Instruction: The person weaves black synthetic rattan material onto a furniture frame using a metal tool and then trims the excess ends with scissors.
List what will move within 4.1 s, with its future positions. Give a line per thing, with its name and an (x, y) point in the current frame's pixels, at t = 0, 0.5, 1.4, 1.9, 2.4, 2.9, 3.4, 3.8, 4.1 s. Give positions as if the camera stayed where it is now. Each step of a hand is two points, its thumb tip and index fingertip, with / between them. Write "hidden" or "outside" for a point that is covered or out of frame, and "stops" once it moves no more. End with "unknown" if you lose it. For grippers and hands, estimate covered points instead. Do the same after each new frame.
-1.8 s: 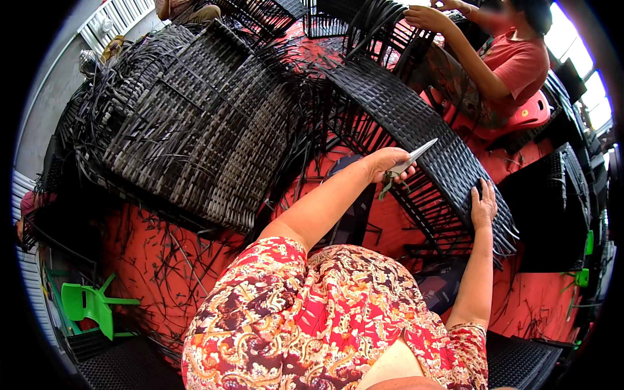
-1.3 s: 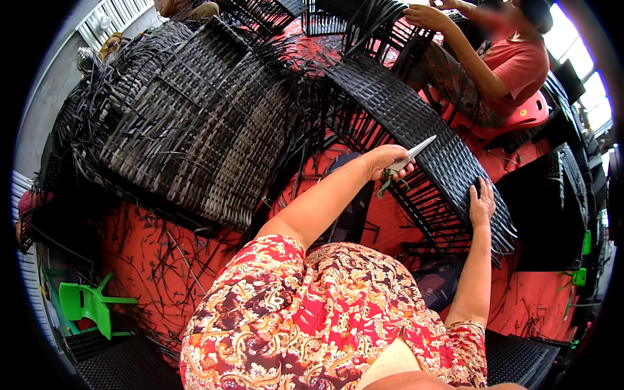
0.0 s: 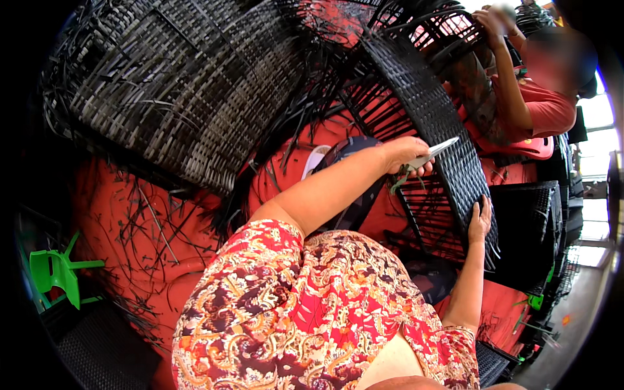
metal scissors: (422, 160) (424, 159) (412, 153) stops
left hand: (429, 153)/(431, 160) (430, 152)/(431, 161) (418, 147)/(419, 155) (417, 146)/(418, 155) (417, 146)/(418, 154) (414, 148)/(414, 155) stops

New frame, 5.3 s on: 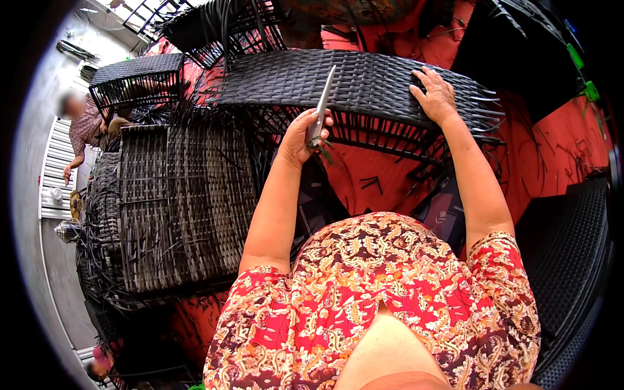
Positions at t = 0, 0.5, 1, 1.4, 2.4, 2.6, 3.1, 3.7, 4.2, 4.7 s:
metal scissors: (319, 117) (315, 120) (319, 118) (323, 117) (325, 119) (325, 118) (324, 118) (322, 116) (303, 107) (295, 109)
left hand: (317, 113)/(327, 113) (312, 111)/(324, 112) (316, 114)/(327, 110) (320, 113)/(330, 109) (324, 114)/(328, 118) (324, 114)/(328, 118) (322, 114)/(327, 118) (320, 112)/(326, 116) (299, 107)/(305, 107) (291, 111)/(298, 110)

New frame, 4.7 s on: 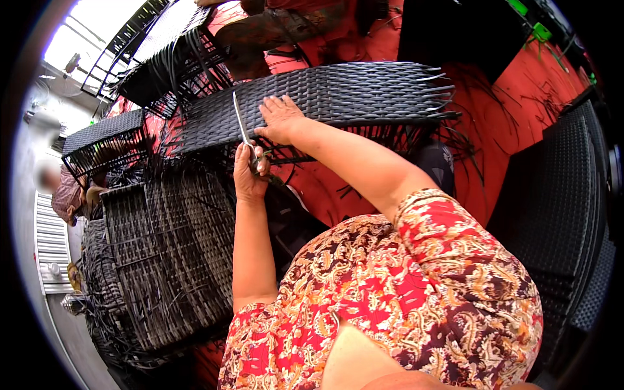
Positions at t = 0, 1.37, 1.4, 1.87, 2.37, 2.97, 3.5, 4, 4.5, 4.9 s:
metal scissors: (248, 143) (230, 157) (229, 158) (229, 156) (230, 156) (236, 156) (235, 180) (233, 204) (233, 207) (229, 216)
black woven rattan furniture frame: (307, 109) (307, 109) (307, 109) (294, 110) (286, 124) (289, 132) (293, 156) (295, 181) (294, 185) (300, 194)
left hand: (245, 146)/(251, 143) (227, 161)/(233, 156) (226, 162)/(232, 156) (226, 159)/(233, 154) (226, 159)/(231, 154) (231, 158)/(236, 159) (231, 182)/(236, 183) (229, 208)/(236, 204) (228, 213)/(237, 210) (224, 222)/(232, 218)
right hand: (258, 131)/(261, 104) (387, 85)/(400, 66) (381, 84)/(394, 64) (303, 94)/(311, 69) (301, 112)/(308, 83) (300, 129)/(306, 96) (300, 170)/(297, 135) (307, 218)/(292, 182) (294, 187)/(277, 157) (292, 193)/(277, 169)

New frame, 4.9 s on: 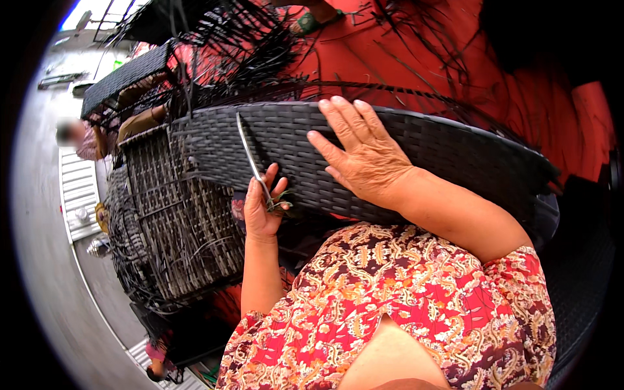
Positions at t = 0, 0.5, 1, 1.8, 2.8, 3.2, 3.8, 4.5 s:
metal scissors: (258, 175) (252, 179) (253, 179) (254, 177) (262, 161) (264, 152) (269, 104) (266, 114)
black woven rattan furniture frame: (343, 159) (356, 162) (344, 163) (338, 161) (340, 135) (340, 128) (339, 90) (346, 64)
left hand: (253, 182)/(262, 178) (244, 185)/(256, 178) (247, 186)/(258, 182) (248, 183)/(259, 181) (256, 163)/(265, 156) (257, 155)/(266, 146) (263, 103)/(272, 98) (266, 118)/(276, 112)
right hand: (336, 165)/(320, 134) (330, 168)/(314, 146) (330, 176)/(315, 156) unknown

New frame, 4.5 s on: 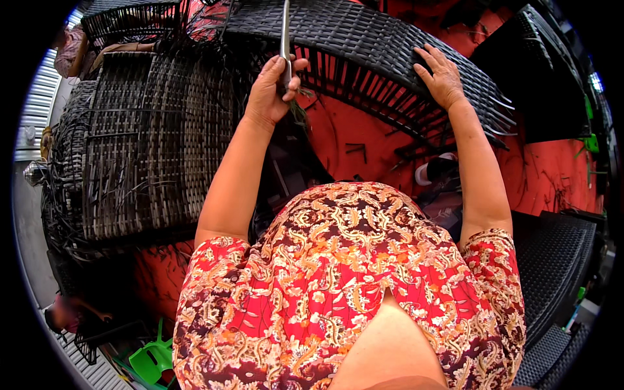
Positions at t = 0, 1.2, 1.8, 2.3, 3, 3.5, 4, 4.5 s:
metal scissors: (285, 57) (348, 137) (357, 131) (349, 136) (350, 136) (344, 64) (360, 25) (355, 28)
left hand: (283, 60)/(294, 59) (348, 148)/(353, 136) (357, 139)/(362, 128) (347, 142)/(350, 143) (348, 146)/(347, 147) (331, 90)/(340, 93) (356, 48)/(350, 40) (309, 64)/(302, 45)

